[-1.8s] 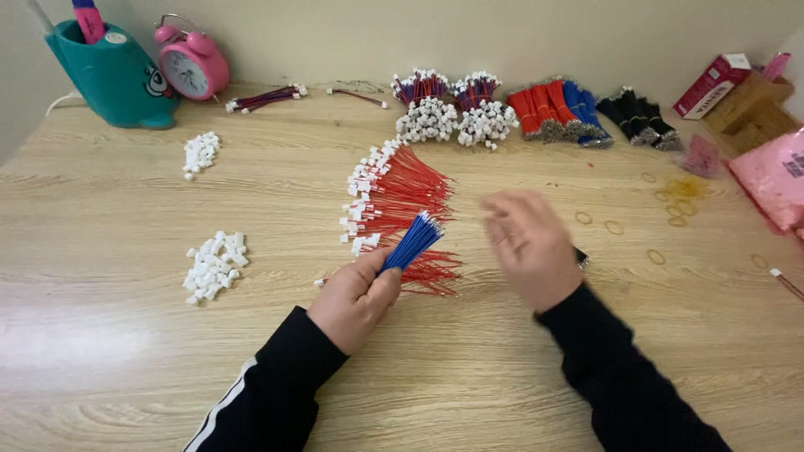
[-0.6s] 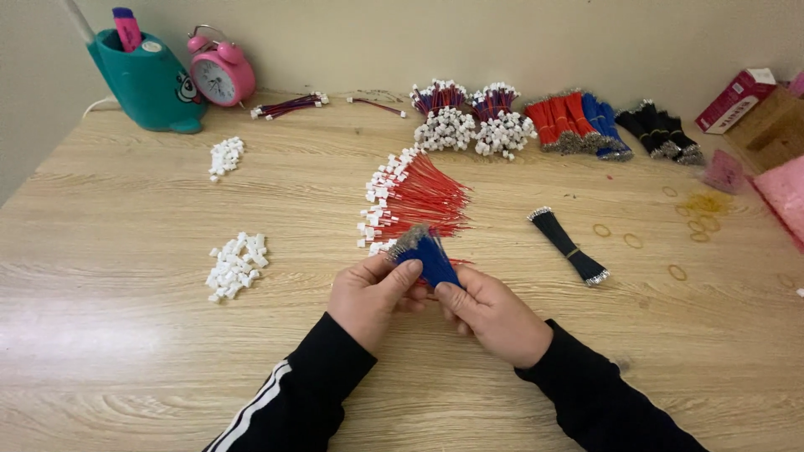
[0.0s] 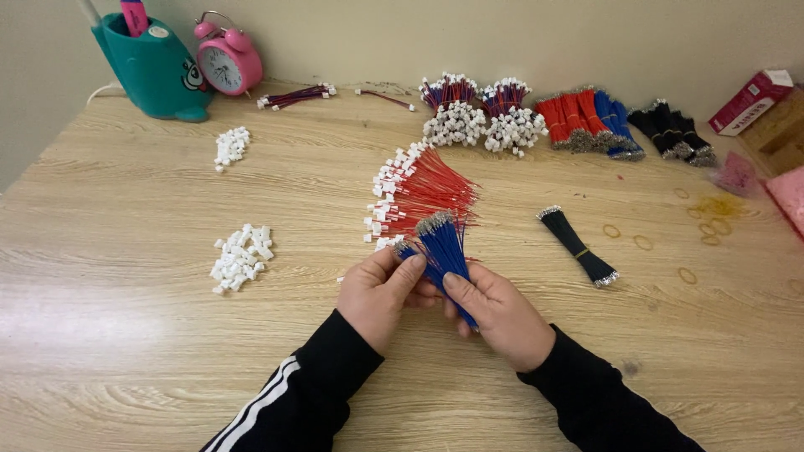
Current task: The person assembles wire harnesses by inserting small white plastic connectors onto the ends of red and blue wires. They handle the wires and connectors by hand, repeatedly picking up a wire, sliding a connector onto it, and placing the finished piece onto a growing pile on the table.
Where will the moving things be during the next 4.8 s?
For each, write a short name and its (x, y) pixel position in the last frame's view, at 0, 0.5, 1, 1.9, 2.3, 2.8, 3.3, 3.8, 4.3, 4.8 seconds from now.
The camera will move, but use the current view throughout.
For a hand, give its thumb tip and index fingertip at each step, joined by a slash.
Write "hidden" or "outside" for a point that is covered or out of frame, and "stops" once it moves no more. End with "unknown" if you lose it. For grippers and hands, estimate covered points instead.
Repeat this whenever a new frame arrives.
large bunch of blue wires: (452, 264) (455, 264) (538, 233) (577, 271) stops
small bunch of blue wires: (430, 272) (432, 284) (412, 267) (436, 282) (419, 254) (427, 255) (544, 219) (537, 195) (470, 255) (495, 232)
pile of red wires with white connectors: (421, 206) (421, 206) (421, 206) (421, 206) (421, 206) (421, 206) (429, 256) (421, 258) (417, 261) (409, 288)
left hand: (422, 254)/(428, 265) (426, 257)/(430, 268) (391, 236)/(399, 240) (422, 261)/(428, 276) (403, 248)/(403, 232) (399, 232)/(422, 228) (459, 206)/(468, 191) (439, 201)/(438, 200) (434, 202)/(435, 201) (421, 231)/(424, 231)
right hand: (446, 273)/(447, 299) (441, 276)/(440, 299) (528, 243)/(541, 267) (468, 300)/(473, 254) (414, 263)/(408, 254) (426, 259)/(424, 265) (556, 195)/(534, 197) (519, 192)/(515, 194) (458, 267)/(460, 258) (480, 242)/(476, 243)

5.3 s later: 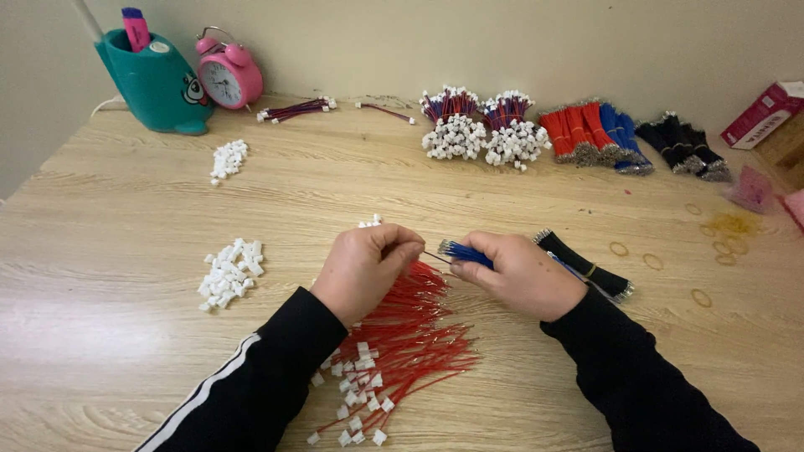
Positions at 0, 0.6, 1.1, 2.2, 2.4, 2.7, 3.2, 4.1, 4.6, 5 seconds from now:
small bunch of blue wires: (474, 255) (433, 211) (440, 222) (437, 208) (426, 218) (429, 219) (428, 220) (426, 223) (425, 223) (419, 223)
red wire with white connector: hidden hidden (409, 250) (397, 222) (387, 221) (390, 225) stops
left hand: (415, 248)/(422, 245) (380, 226)/(384, 212) (385, 241)/(382, 240) (381, 219)/(388, 220) (380, 217)/(388, 224) (383, 219)/(392, 229) (384, 221)/(395, 228) (386, 222)/(394, 232) (389, 223)/(397, 229) (394, 219)/(397, 229)
right hand: (457, 267)/(453, 262) (425, 217)/(425, 233) (422, 227)/(423, 231) (423, 213)/(426, 210) (412, 225)/(413, 220) (412, 226)/(413, 228) (414, 226)/(417, 231) (408, 231)/(417, 238) (407, 235)/(417, 235) (407, 234)/(410, 236)

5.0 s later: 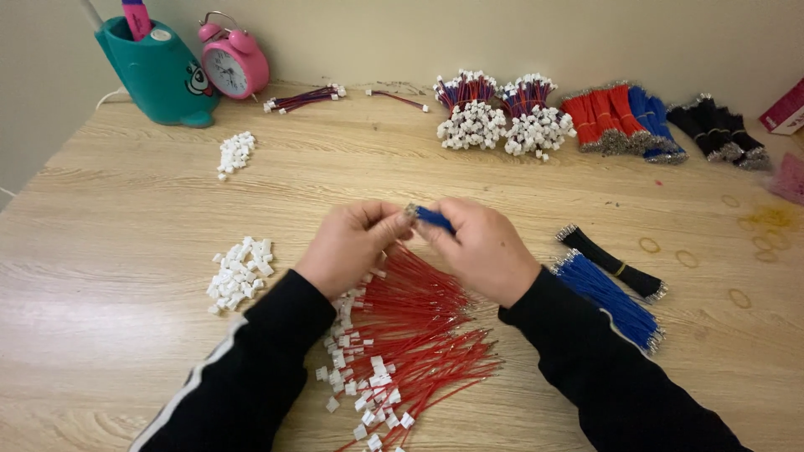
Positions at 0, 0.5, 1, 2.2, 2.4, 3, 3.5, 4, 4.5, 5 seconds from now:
small bunch of blue wires: (437, 220) (458, 190) (436, 220) (448, 216) (444, 217) (444, 220) (444, 220) (445, 218) (439, 221) (477, 180)
red wire with white connector: (413, 225) (438, 208) (473, 204) stops
red wire with white connector: hidden hidden (422, 257) (412, 230) (410, 227) (410, 229) (410, 232) (411, 233) (412, 231) (441, 231)
left hand: (410, 215)/(412, 225) (395, 210)/(402, 189) (390, 243)/(399, 236) (397, 234)/(399, 221) (395, 231)/(396, 211) (398, 231)/(395, 207) (399, 235)/(397, 211) (401, 235)/(398, 212) (404, 233)/(400, 210) (403, 219)/(402, 200)
right hand: (424, 231)/(427, 234) (446, 193)/(449, 201) (428, 225)/(423, 231) (428, 225)/(429, 226) (424, 222)/(427, 216) (424, 227)/(425, 227) (424, 234)/(426, 232) (424, 234)/(426, 231) (421, 234)/(425, 233) (465, 186)/(461, 199)

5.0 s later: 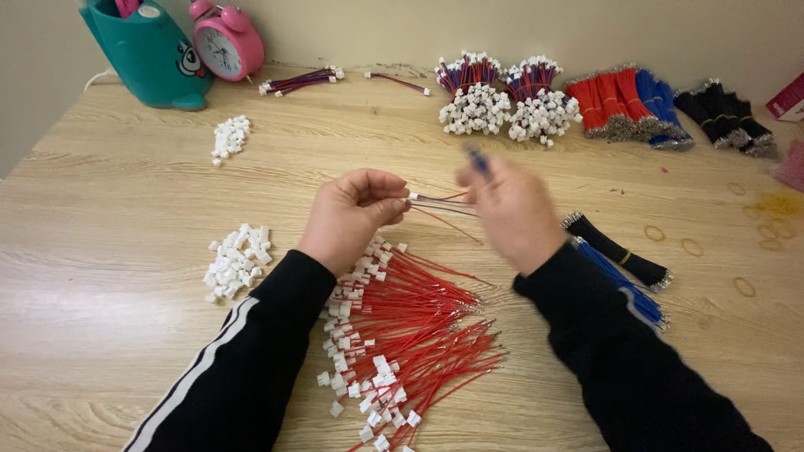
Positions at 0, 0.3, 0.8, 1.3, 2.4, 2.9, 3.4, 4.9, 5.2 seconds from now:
small bunch of blue wires: (480, 164) (473, 166) (439, 210) (441, 209) (449, 204) (447, 206) (448, 206) (424, 219) (428, 218)
red wire with white connector: (446, 267) (446, 267) (436, 260) (424, 232) (416, 212) (419, 214) (420, 212) hidden hidden
left hand: (403, 204)/(402, 185) (402, 211)/(410, 201) (408, 253)/(406, 245) (406, 220)/(410, 211) (399, 213)/(408, 201) (401, 213)/(410, 203) (400, 213)/(408, 203) (390, 253)/(394, 247) (387, 242)/(389, 241)
right hand: (468, 171)/(463, 184) (451, 174)/(458, 181) (431, 219)/(429, 229) (424, 219)/(423, 222) (429, 215)/(431, 218) (428, 220)/(434, 225) (428, 219)/(433, 224) (414, 227)/(412, 229) (414, 224)/(416, 232)

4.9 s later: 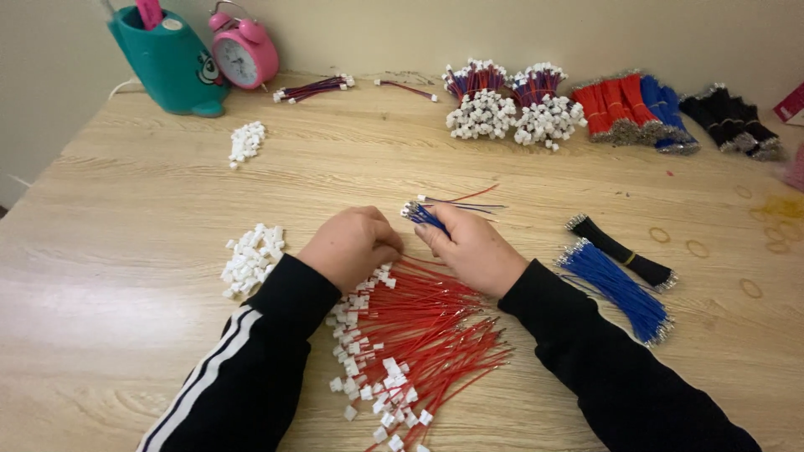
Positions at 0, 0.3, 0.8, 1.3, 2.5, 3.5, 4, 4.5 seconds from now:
small bunch of blue wires: (431, 220) (435, 219) (432, 219) (432, 217) (437, 211) (435, 211) (435, 210) (439, 192)
red wire with white connector: (425, 261) (427, 254) (409, 234) (408, 227) (405, 221) (404, 221) (408, 213) (421, 222)
left hand: (398, 253)/(401, 247) (395, 242)/(397, 241) (398, 246)/(405, 227) (403, 231)/(404, 223) (388, 216)/(398, 207) (390, 208)/(396, 209) (402, 205)/(404, 206) (400, 230)/(401, 213)
right hand: (421, 228)/(419, 229) (422, 225)/(423, 232) (413, 231)/(419, 242) (409, 226)/(414, 233) (415, 221)/(421, 225) (412, 225)/(417, 221) (410, 224)/(417, 226) (426, 203)/(435, 214)

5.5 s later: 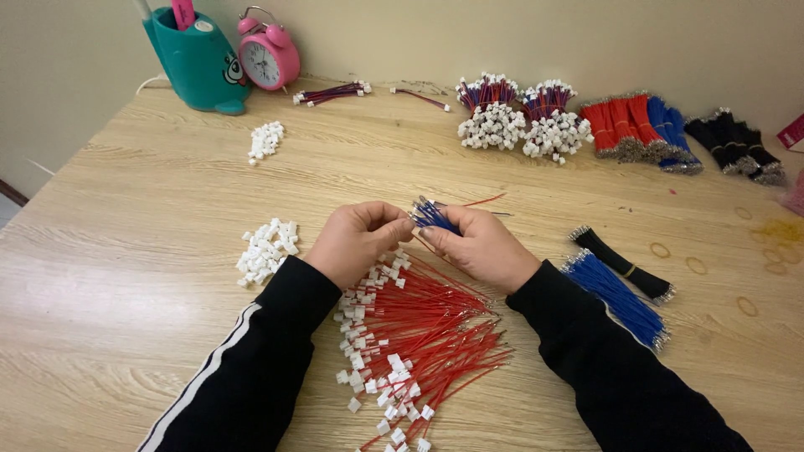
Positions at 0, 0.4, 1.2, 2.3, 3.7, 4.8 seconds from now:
small bunch of blue wires: (437, 220) (450, 210) (446, 213) (443, 216) (443, 225) (451, 216)
red wire with white connector: (428, 247) (435, 242) (418, 225) (418, 221) (423, 230) hidden
red wire with white connector: hidden hidden hidden hidden (430, 261) (426, 237)
left hand: (412, 229)/(412, 227) (403, 227)/(407, 220) (405, 223)/(406, 208) (409, 221)/(412, 203) (402, 248)/(402, 243) (408, 230)/(411, 223)

